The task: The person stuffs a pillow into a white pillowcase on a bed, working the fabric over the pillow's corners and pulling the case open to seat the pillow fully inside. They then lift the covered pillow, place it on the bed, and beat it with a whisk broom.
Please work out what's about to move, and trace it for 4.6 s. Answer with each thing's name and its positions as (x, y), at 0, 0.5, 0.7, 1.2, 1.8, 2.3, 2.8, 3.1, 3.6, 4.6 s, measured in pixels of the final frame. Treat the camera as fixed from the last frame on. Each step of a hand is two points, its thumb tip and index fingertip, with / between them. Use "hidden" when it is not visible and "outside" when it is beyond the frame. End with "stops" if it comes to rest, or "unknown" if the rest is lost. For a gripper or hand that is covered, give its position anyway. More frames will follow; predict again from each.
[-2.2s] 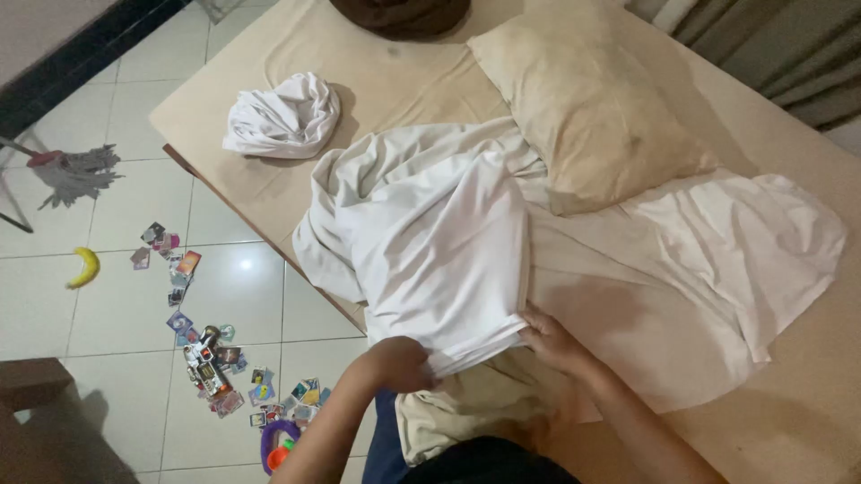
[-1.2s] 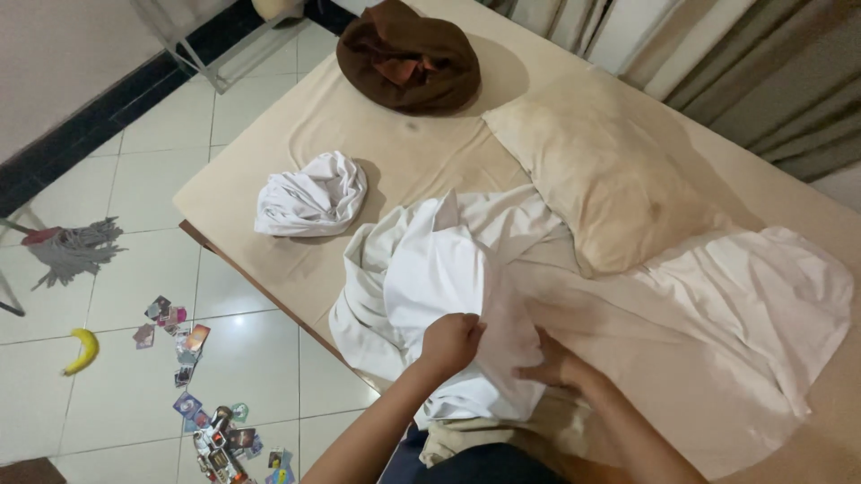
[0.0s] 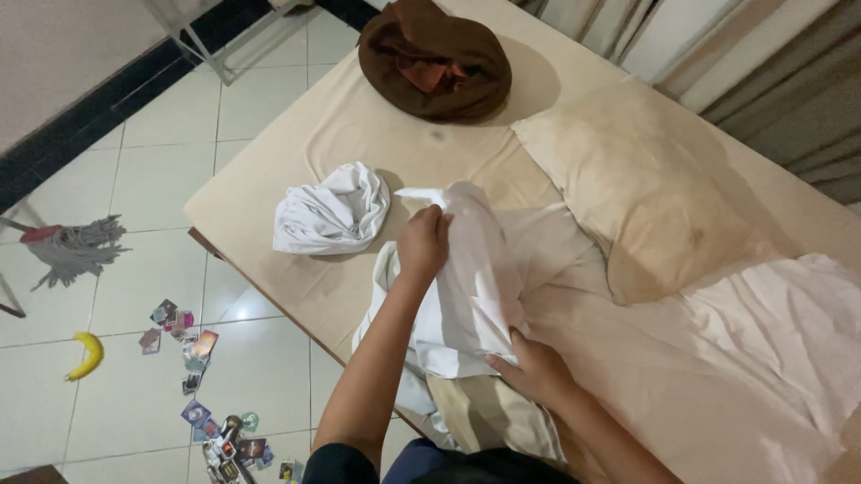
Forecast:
white pillowcase: (464, 282) (441, 265) (427, 266) (446, 293) (451, 308) (444, 311) (443, 314) (437, 309) (426, 290) (483, 261)
beige pillow: (484, 403) (490, 397) (497, 397) (499, 398) (500, 416) (499, 422) (500, 421) (497, 421) (504, 417) (499, 401)
left hand: (448, 216)/(439, 224) (483, 323)/(473, 323) (473, 337)/(460, 337) (474, 245)/(454, 221) (464, 260)/(440, 233) (431, 269)/(429, 267) (446, 274)/(443, 276) (451, 262)/(442, 262) (490, 283)/(482, 287) (475, 282)/(449, 250)
right hand: (488, 358)/(503, 329) (495, 321)/(506, 308) (490, 307)/(494, 286) (495, 297)/(494, 296) (515, 370)/(520, 369) (513, 366)/(520, 369) (509, 366)/(514, 367) (505, 362)/(508, 359) (517, 321)/(518, 298) (514, 375)/(534, 316)

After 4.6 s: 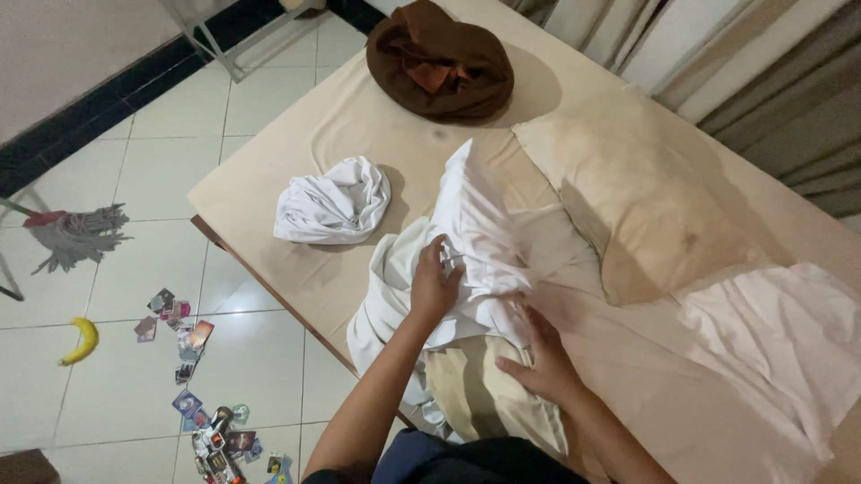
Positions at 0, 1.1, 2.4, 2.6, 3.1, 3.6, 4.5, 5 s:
white pillowcase: (474, 249) (474, 247) (425, 263) (417, 252) (393, 264) (409, 281) (508, 220) (490, 250)
beige pillow: (484, 383) (490, 400) (464, 392) (455, 377) (420, 381) (397, 405) (515, 397) (511, 411)
left hand: (465, 268)/(441, 237) (483, 289)/(479, 275) (445, 325)/(450, 319) (425, 318)/(429, 307) (389, 318)/(377, 285) (391, 342)/(396, 319) (464, 310)/(476, 287) (486, 336)/(488, 313)
right hand: (499, 360)/(521, 303) (495, 404)/(507, 349) (500, 322)/(499, 313) (479, 294)/(475, 268) (451, 303)/(449, 303) (459, 351)/(469, 318) (513, 298)/(501, 300) (500, 351)/(494, 335)

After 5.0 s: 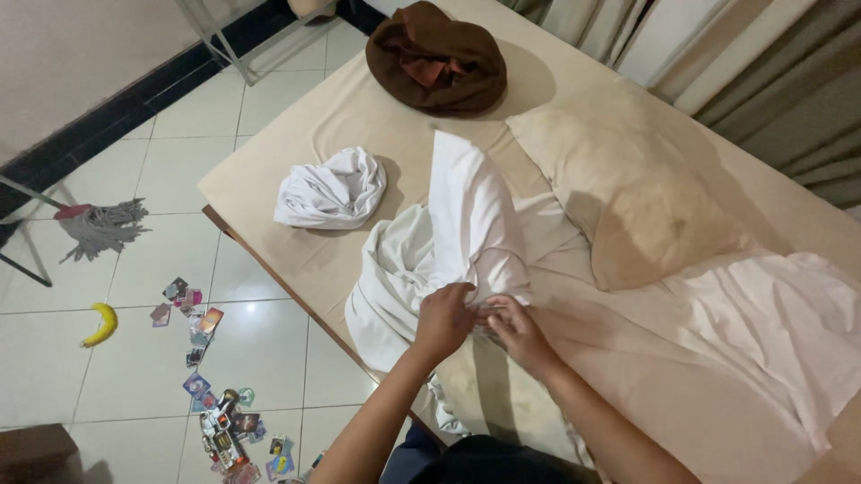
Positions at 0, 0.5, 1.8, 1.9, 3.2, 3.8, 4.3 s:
white pillowcase: (474, 229) (473, 227) (448, 248) (448, 255) (459, 239) (500, 289) (516, 417)
beige pillow: (495, 383) (481, 376) (456, 367) (455, 371) (478, 365) (534, 442) (655, 430)
left hand: (470, 311)/(472, 288) (484, 257)/(468, 227) (464, 296)/(465, 293) (470, 311)/(478, 312) (436, 318)/(440, 302) (528, 430)/(528, 429) (545, 424)/(536, 365)
right hand: (485, 327)/(480, 311) (490, 366)/(514, 317) (464, 343)/(488, 307) (466, 342)/(491, 307) (498, 403)/(515, 345) (576, 422)/(574, 393) (718, 471)/(727, 440)

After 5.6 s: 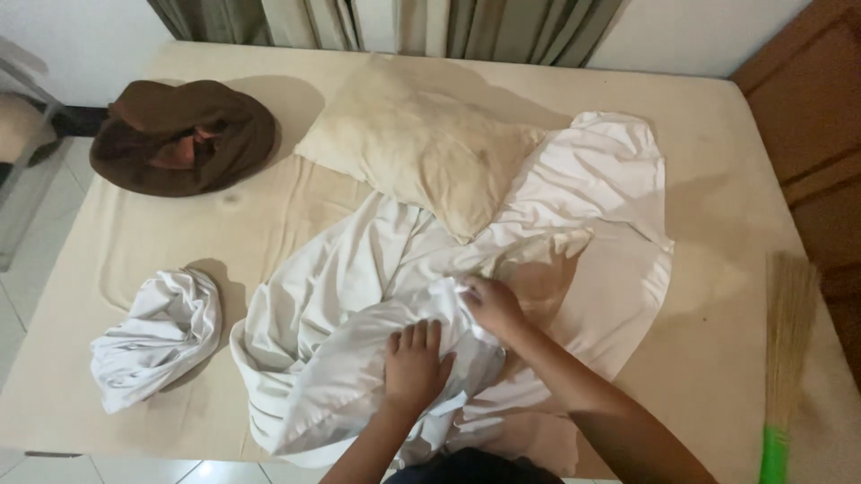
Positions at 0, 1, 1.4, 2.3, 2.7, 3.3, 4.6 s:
white pillowcase: (390, 360) (452, 376) (452, 438) (457, 407) (492, 385) (476, 411) (537, 365)
beige pillow: (531, 276) (576, 286) (551, 352) (542, 310) (541, 273) (552, 296) (576, 330)
left hand: (452, 357)/(433, 320) (468, 346)/(441, 358) (472, 402)/(451, 393) (439, 338)/(423, 320) (464, 365)/(431, 347) (519, 408)/(482, 394) (537, 404)/(508, 386)
right hand: (462, 292)/(463, 282) (590, 307)/(598, 295) (520, 380)/(523, 367) (522, 341)/(509, 344) (569, 332)/(555, 330) (541, 346)/(541, 343) (621, 254)/(626, 254)

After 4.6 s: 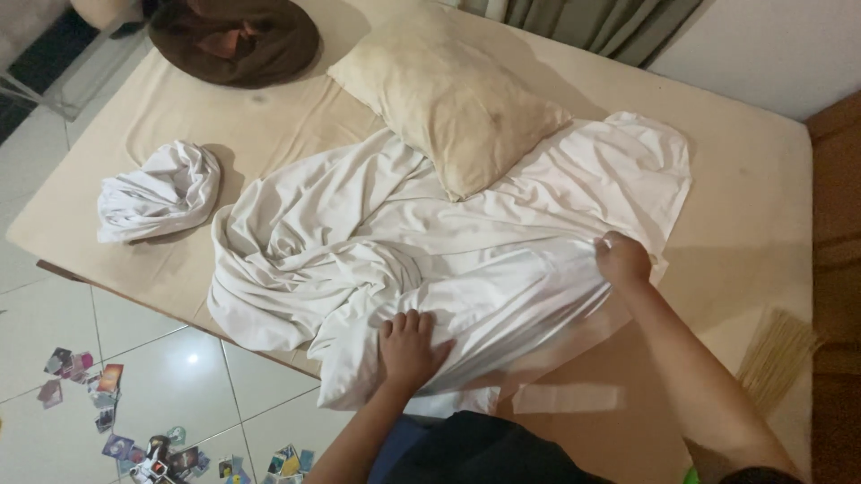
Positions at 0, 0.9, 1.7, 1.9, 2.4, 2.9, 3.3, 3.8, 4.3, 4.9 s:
white pillowcase: (471, 316) (535, 239) (498, 298) (509, 292) (534, 341) (470, 345) (458, 356) (456, 385) (430, 371) (435, 304)
beige pillow: (518, 296) (575, 97) (425, 228) (468, 207) (567, 268) (514, 288) (493, 295) (468, 318) (452, 307) (465, 245)
left hand: (451, 343)/(430, 319) (468, 309)/(444, 319) (459, 308)/(463, 302) (418, 272)/(421, 258) (413, 277)/(436, 262) (383, 264)/(389, 258) (386, 232)/(399, 222) (397, 268)/(411, 259) (399, 201)/(408, 194) (363, 174)/(365, 152)
right hand: (593, 243)/(600, 246) (642, 84)/(628, 94) (551, 231)/(557, 245) (620, 236)/(616, 253) (793, 367)/(770, 363) (685, 370)/(659, 365) (647, 386)/(647, 386) (671, 362)/(645, 323) (552, 350)/(549, 333) (643, 329)/(648, 323)

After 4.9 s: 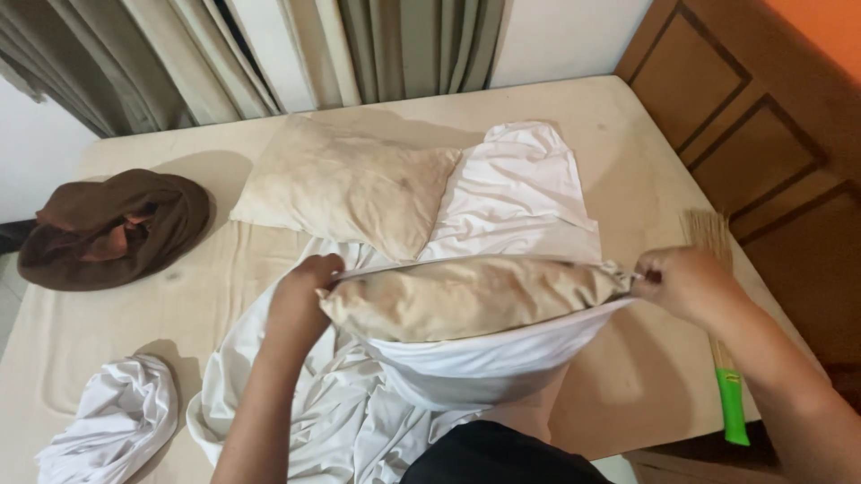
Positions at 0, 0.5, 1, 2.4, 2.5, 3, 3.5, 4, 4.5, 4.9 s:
white pillowcase: (478, 363) (473, 360) (456, 325) (496, 310) (498, 317) (504, 302) (485, 307) (500, 303) (492, 301) (494, 295)
beige pillow: (471, 298) (459, 293) (449, 239) (477, 242) (488, 258) (513, 241) (468, 244) (484, 242) stops
left hand: (354, 290)/(345, 270) (299, 285)/(317, 298) (269, 236)/(289, 238) (321, 242)/(328, 268) (321, 243)/(328, 273) (373, 238)/(378, 265) (361, 261)/(373, 273) (450, 324)/(462, 287) (446, 320)/(447, 310) (440, 310)/(445, 296)
right hand: (640, 283)/(639, 276) (618, 277)/(607, 281) (659, 232)/(640, 239) (691, 208)/(678, 226) (710, 197)/(698, 217) (445, 298)/(448, 240) (464, 307)/(472, 249) (466, 325)/(472, 254) (468, 322)/(469, 251) (473, 313)/(487, 265)

